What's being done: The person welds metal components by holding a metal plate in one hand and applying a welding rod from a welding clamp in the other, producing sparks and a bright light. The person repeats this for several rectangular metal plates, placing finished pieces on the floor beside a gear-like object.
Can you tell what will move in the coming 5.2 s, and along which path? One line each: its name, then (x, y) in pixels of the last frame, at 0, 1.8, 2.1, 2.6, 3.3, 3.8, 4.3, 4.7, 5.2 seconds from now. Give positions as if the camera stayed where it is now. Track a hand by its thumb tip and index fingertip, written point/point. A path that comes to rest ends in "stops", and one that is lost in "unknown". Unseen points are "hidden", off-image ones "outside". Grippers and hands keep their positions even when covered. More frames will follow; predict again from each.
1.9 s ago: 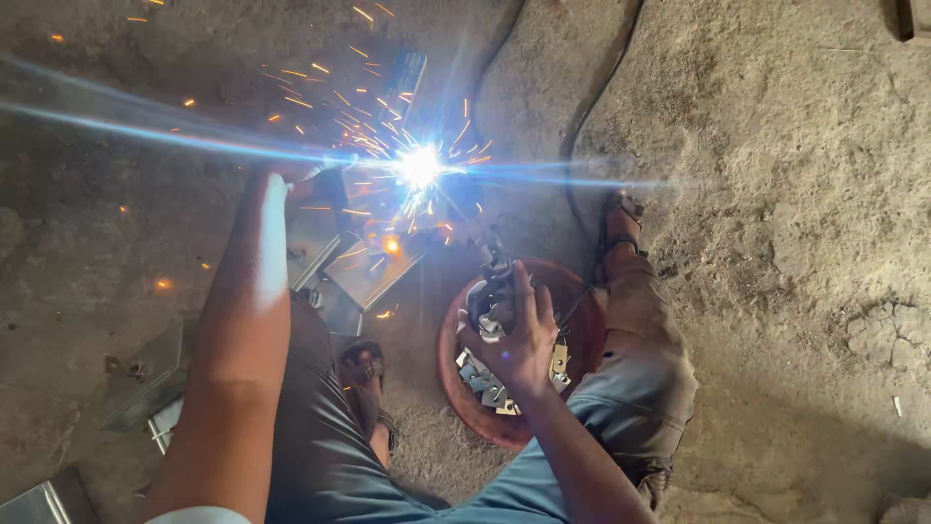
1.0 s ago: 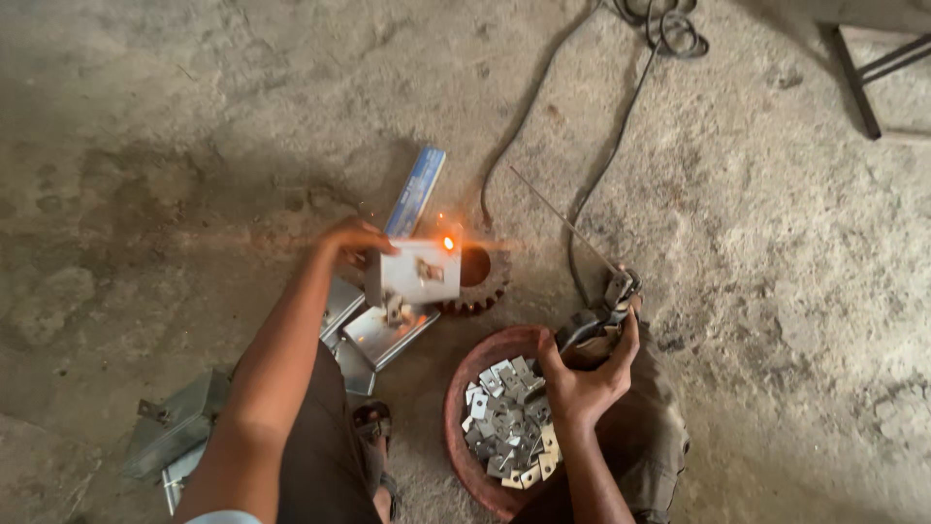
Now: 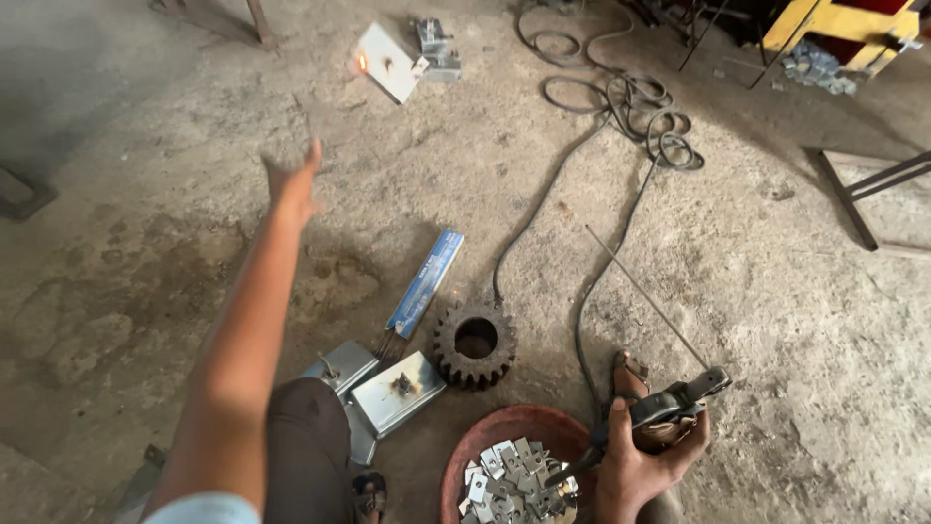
welding electrode holder with rod: (669, 405) hidden hidden (666, 408) (673, 415) (679, 414) (664, 405) (636, 402) (567, 388)
rectangular metal plate: (388, 63) (321, 99) (321, 99) hidden hidden hidden hidden hidden hidden
rectangular metal plate: hidden (200, 517) (226, 431) (437, 291) (458, 330) stops
small metal tab with hole: hidden hidden hidden hidden hidden hidden hidden (454, 359) (444, 303)
left hand: (318, 150)/(259, 159) (268, 486)/(285, 437) (233, 443)/(254, 384) (468, 340)/(481, 321) (476, 414)/(492, 404) (489, 451)/(475, 430) (485, 447)/(486, 442) (442, 360)/(445, 364) (438, 306)/(437, 302)
right hand: (619, 402)/(693, 401) (599, 366)/(662, 351) (618, 381)/(683, 369) (633, 406)/(693, 403) (638, 409)/(698, 411) (644, 407)/(693, 409) (626, 401)/(682, 399) (602, 405)/(651, 399) (529, 402)/(583, 387)

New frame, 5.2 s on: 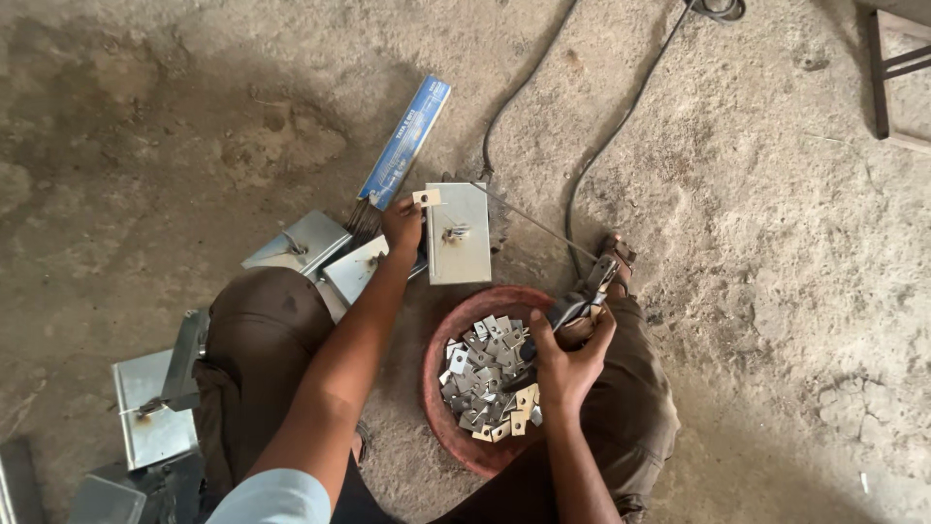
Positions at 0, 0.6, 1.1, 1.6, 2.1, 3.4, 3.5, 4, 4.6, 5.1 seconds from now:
welding electrode holder with rod: (576, 303) (547, 294) (539, 290) (535, 289) (543, 290) (561, 290) (566, 288) (578, 289) (541, 293) (519, 286)
rectangular metal plate: (458, 233) (458, 233) (458, 233) (458, 233) (458, 233) (458, 233) (458, 233) (458, 233) (419, 197) (418, 195)
small metal tab with hole: (426, 198) (431, 196) (428, 193) hidden hidden (428, 194) (427, 194) (415, 191) (452, 180) (452, 178)
left hand: (421, 201)/(419, 196) (422, 203)/(418, 206) (420, 201)/(417, 203) (420, 199)/(413, 204) (423, 200)/(415, 204) (418, 199)/(413, 201) (418, 199)/(413, 201) (424, 274)/(427, 281) (385, 183)/(381, 178) (384, 179)/(380, 177)
right hand: (537, 315)/(590, 302) (506, 312)/(577, 286) (500, 308)/(570, 280) (495, 310)/(564, 279) (507, 312)/(569, 282) (511, 306)/(589, 282) (516, 303)/(594, 282) (528, 300)/(607, 284) (503, 314)/(574, 284) (485, 317)/(551, 277)

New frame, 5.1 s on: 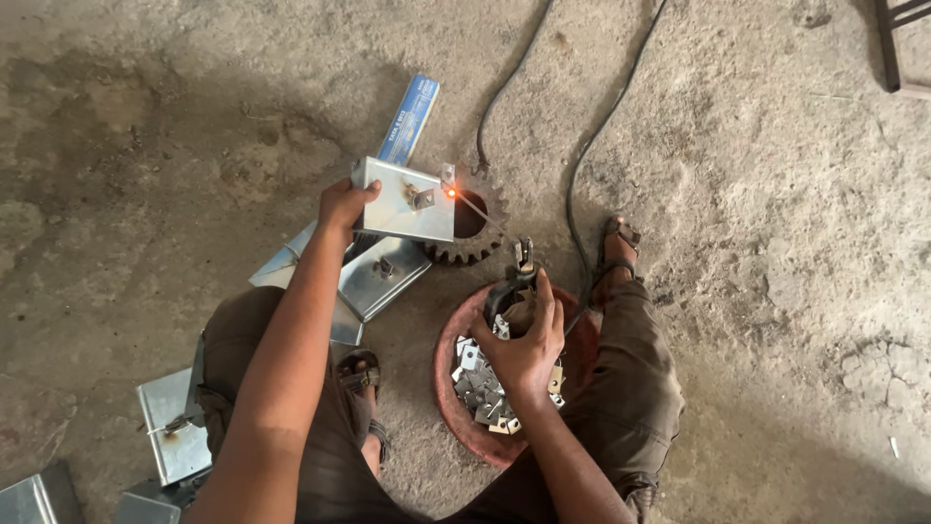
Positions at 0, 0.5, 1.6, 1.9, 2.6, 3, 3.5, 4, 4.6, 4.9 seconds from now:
welding electrode holder with rod: (514, 282) (501, 280) (494, 282) (492, 286) (496, 280) (495, 281) (492, 279) (588, 273) (683, 303) (694, 302)
rectangular metal plate: (407, 201) (410, 200) (411, 199) (409, 198) (407, 195) (410, 199) (410, 198) (409, 196) (455, 241) (465, 222)
small metal tab with hole: (448, 178) hidden hidden hidden hidden hidden hidden hidden (491, 282) (500, 262)
left hand: (379, 186)/(376, 185) (374, 188)/(372, 181) (381, 188)/(373, 181) (379, 190)/(370, 184) (379, 184)/(375, 177) (383, 182)/(367, 181) (383, 186)/(371, 183) (388, 187)/(369, 183) (465, 217)/(470, 196) (411, 194)/(399, 190)
right hand: (483, 316)/(545, 270) (471, 313)/(530, 266) (466, 309)/(519, 264) (466, 311)/(516, 263) (470, 306)/(523, 262) (469, 311)/(524, 262) (465, 310)/(522, 262) (535, 285)/(621, 268) (639, 300)/(723, 302) (654, 296)/(735, 297)

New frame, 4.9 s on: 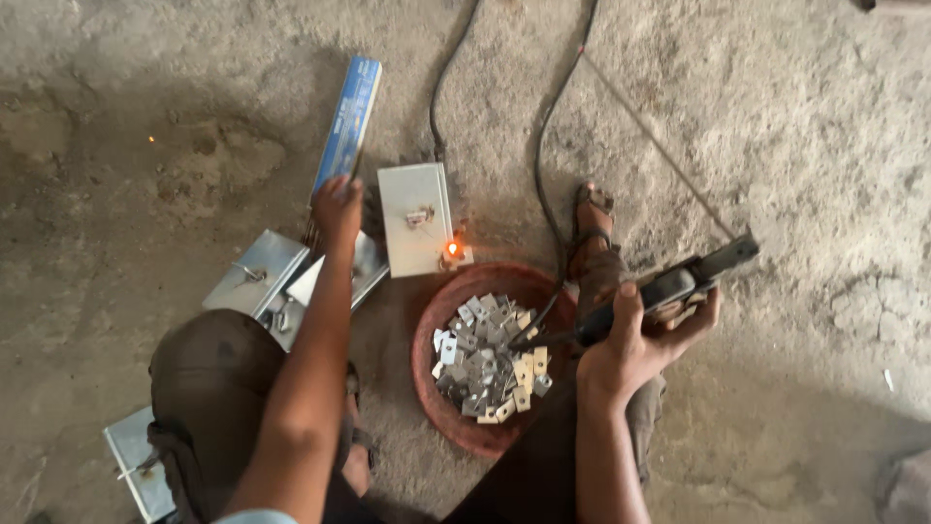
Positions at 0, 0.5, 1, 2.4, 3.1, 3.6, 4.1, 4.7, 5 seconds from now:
welding electrode holder with rod: (672, 285) (743, 300) (846, 372) (506, 268) (501, 265) stops
left hand: (362, 179)/(348, 175) (501, 335)/(497, 329) (561, 339)/(557, 323) (396, 174)/(390, 174) (401, 187)/(395, 184) (382, 172)/(381, 177) (387, 175)/(386, 177) (384, 173)/(381, 174) (382, 172)/(378, 171)
right hand: (628, 285)/(715, 274) (707, 295)/(780, 294) (835, 363)/(892, 367) (464, 291)/(536, 255) (456, 289)/(531, 250) stops

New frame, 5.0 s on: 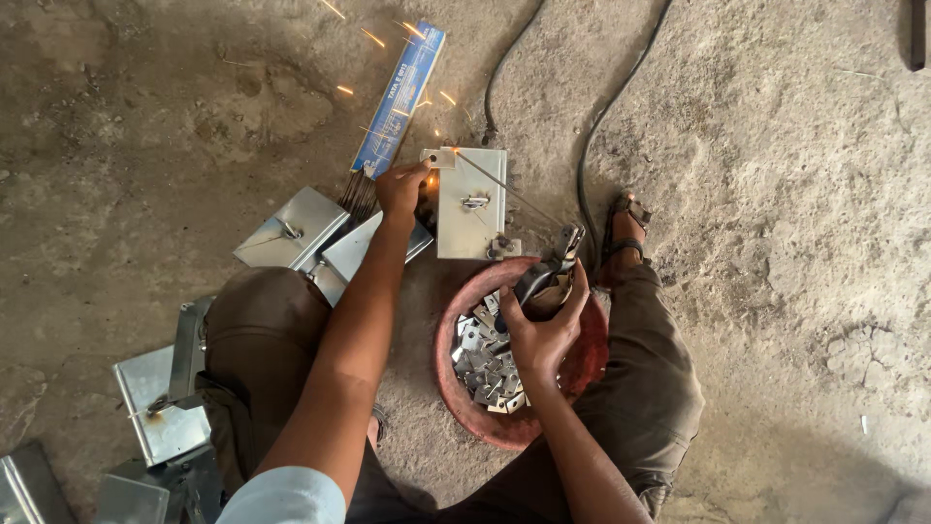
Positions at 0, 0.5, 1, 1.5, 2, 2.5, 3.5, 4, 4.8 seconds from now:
welding electrode holder with rod: (548, 269) (560, 274) (557, 267) (549, 266) (568, 272) (600, 271) (581, 284) (525, 281) (512, 288)
rectangular metal plate: (471, 204) (471, 204) (471, 204) (471, 204) (471, 204) (471, 204) (427, 199) (411, 188) (406, 180)
small metal tab with hole: (508, 247) (508, 247) (508, 247) (508, 247) (508, 247) (508, 247) (402, 240) (374, 228) (379, 227)
small metal tab with hole: (436, 159) hidden hidden hidden hidden (430, 159) (468, 163) (453, 159) (452, 155)
left hand: (427, 165)/(422, 164) (428, 165)/(421, 165) (427, 164)/(422, 163) (427, 165)/(423, 163) (419, 166)/(417, 164) (406, 171)/(401, 173) (394, 162)/(372, 156) (375, 145)/(353, 149) (364, 124)/(332, 131)
right hand: (506, 292)/(577, 261) (536, 285)/(575, 266) (515, 283)/(578, 258) (510, 286)/(570, 260) (521, 284)/(597, 262) (552, 280)/(629, 267) (538, 305)/(613, 277) (487, 307)/(559, 269) (481, 298)/(516, 274)

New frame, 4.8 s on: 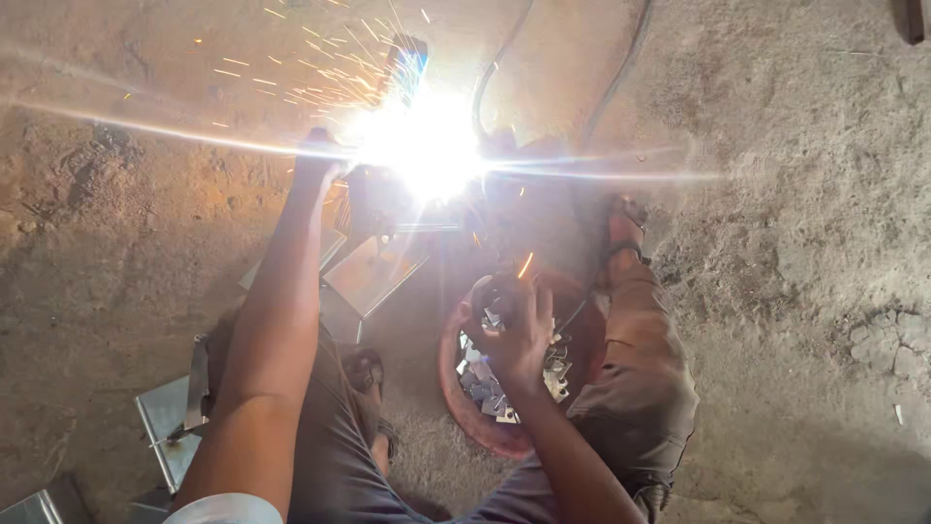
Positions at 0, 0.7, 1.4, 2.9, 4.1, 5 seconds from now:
welding electrode holder with rod: (498, 291) (496, 278) (498, 282) (495, 275) stops
left hand: (363, 147)/(334, 156) (382, 163)/(345, 159) (374, 159)/(337, 154) (355, 149)/(331, 160) (336, 107)/(334, 145) (337, 105)/(335, 147)
right hand: (470, 302)/(498, 276) (466, 305)/(525, 264) (469, 308)/(513, 266) (466, 301)/(524, 255) stops

